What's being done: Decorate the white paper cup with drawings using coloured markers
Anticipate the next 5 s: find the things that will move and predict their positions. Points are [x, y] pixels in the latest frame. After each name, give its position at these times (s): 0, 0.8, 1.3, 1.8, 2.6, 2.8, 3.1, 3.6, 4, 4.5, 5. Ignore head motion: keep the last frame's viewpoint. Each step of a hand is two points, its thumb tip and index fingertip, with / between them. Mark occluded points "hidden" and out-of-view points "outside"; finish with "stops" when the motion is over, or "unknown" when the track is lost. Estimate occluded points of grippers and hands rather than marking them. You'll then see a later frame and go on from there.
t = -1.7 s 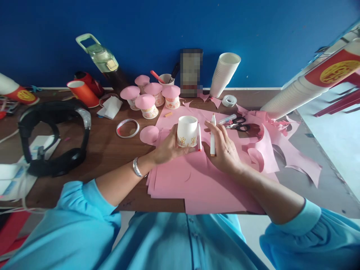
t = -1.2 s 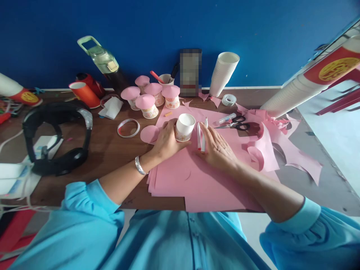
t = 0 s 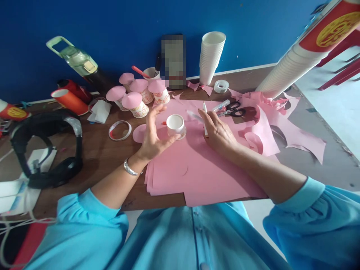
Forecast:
white marker with orange end: [205, 121] [207, 120] [209, 115] [207, 116] [209, 106] [206, 109] [203, 111] [201, 113] [198, 120] [201, 113] [203, 115]
white marker with red end: [196, 117] [196, 106] [199, 104] [197, 108] [198, 121] [198, 121] [198, 121] [198, 121] [198, 121] [198, 121] [200, 110]
orange marker cap: [158, 110] [158, 110] hidden hidden [170, 101] [182, 101] [187, 104] [189, 108] [191, 109] stops
left hand: [179, 137]/[163, 106] [167, 125]/[162, 116] [162, 124]/[167, 124] [165, 121]/[164, 120] [168, 104]/[170, 104] [179, 101]/[182, 102] [184, 103]/[187, 105] [184, 106]/[187, 110] [188, 112]/[191, 115] [161, 135]/[155, 121] [167, 132]/[156, 117]
right hand: [208, 130]/[198, 110] [211, 130]/[196, 112] [209, 122]/[196, 117] [205, 126]/[194, 118] [214, 113]/[204, 105] [210, 113]/[202, 107] [209, 114]/[200, 108] [207, 115]/[197, 109] [201, 119]/[193, 120] [205, 117]/[199, 116] [209, 105]/[203, 103]

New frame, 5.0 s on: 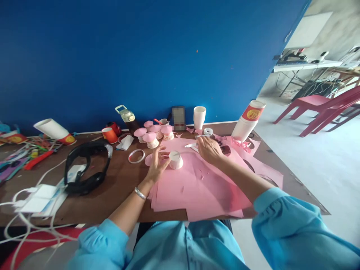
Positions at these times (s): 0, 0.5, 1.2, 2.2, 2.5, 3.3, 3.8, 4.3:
white paper cup with flower drawings: [175, 160] [175, 160] [175, 160] [173, 156] [174, 158] [175, 150] stops
white marker with red end: [192, 146] [180, 128] [193, 176] [183, 195] [191, 182] [201, 163] [182, 142] [191, 146]
left hand: [170, 158]/[165, 148] [166, 155]/[167, 153] [165, 154]/[166, 155] [176, 165]/[171, 148] [177, 165]/[173, 152] [175, 151]/[182, 151] [175, 153]/[180, 152] [169, 149]/[182, 153]
right hand: [199, 143]/[196, 141] [189, 127]/[181, 120] [195, 167]/[189, 168] [185, 183]/[181, 183] [193, 173]/[187, 170] [204, 167]/[196, 159] [191, 153]/[189, 144] [194, 155]/[193, 151]

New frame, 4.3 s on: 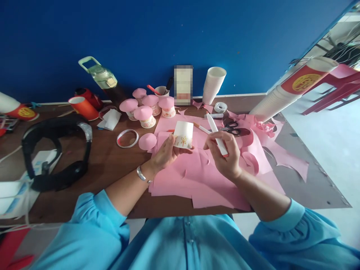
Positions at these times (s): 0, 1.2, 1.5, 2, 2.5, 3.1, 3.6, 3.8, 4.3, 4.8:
white marker with red end: [217, 136] [223, 146] [230, 158] [219, 167] stops
left hand: [172, 133]/[188, 137] [190, 151]/[190, 132] stops
right hand: [210, 143]/[210, 139] [220, 150]/[211, 139] [212, 152]/[214, 150] [203, 155]/[203, 157] [202, 155]/[201, 157] stops

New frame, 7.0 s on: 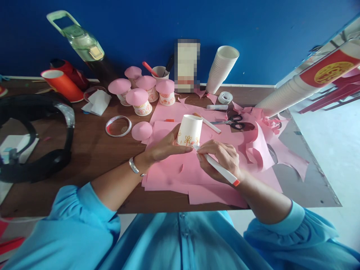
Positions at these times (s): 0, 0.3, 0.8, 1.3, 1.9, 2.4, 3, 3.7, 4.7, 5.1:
white marker with red end: [218, 167] [218, 167] [222, 167] [219, 165] [220, 165] [220, 165] [219, 166] [225, 150] [221, 164] [218, 164]
left hand: [194, 150]/[195, 130] [194, 150]/[195, 131] [193, 150]/[194, 129] [192, 151]/[194, 129] [192, 150]/[194, 129] [192, 150]/[196, 129] [193, 149]/[195, 124] [188, 140]/[192, 125] [191, 146]/[194, 130] [192, 147]/[196, 135]
right hand: [201, 151]/[199, 154] [201, 151]/[199, 156] [206, 150]/[203, 155] [202, 150]/[200, 154] [204, 148]/[202, 153] [205, 149]/[202, 153] [204, 150]/[201, 154] [211, 141]/[208, 136] [203, 150]/[202, 151] [201, 150]/[200, 152]

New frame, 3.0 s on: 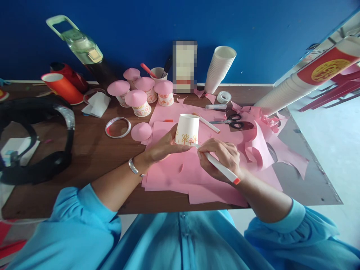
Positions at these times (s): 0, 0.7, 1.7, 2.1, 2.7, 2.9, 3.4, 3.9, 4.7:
white marker with red end: [218, 165] [223, 149] [219, 163] stops
left hand: [192, 149]/[194, 124] [186, 140]/[191, 125] [189, 146]/[192, 130] [191, 147]/[195, 135] [190, 148]/[195, 135] stops
right hand: [202, 149]/[199, 153] [209, 141]/[206, 135] [202, 150]/[201, 151] [200, 149]/[199, 151] [201, 147]/[199, 151] [201, 147]/[200, 151] [201, 149]/[200, 153] [201, 148]/[199, 152] [201, 148]/[199, 150]

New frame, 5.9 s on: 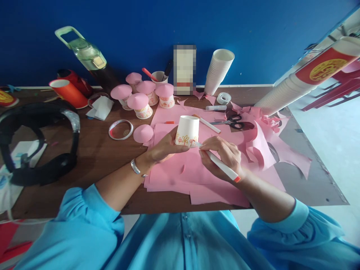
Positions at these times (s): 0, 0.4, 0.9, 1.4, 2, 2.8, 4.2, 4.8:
white marker with red end: [218, 163] [218, 164] [218, 164] [220, 166] [222, 151] [221, 164] [218, 163] [217, 164]
left hand: [190, 149]/[195, 135] [191, 148]/[196, 136] [191, 148]/[196, 137] [191, 149]/[194, 135] [188, 141]/[194, 128] [192, 149]/[194, 138] stops
right hand: [204, 148]/[201, 151] [203, 148]/[201, 152] [204, 148]/[202, 152] [204, 149]/[202, 154] [207, 143]/[208, 135] [199, 151]/[200, 151] [198, 150]/[200, 152] [197, 151]/[199, 154]

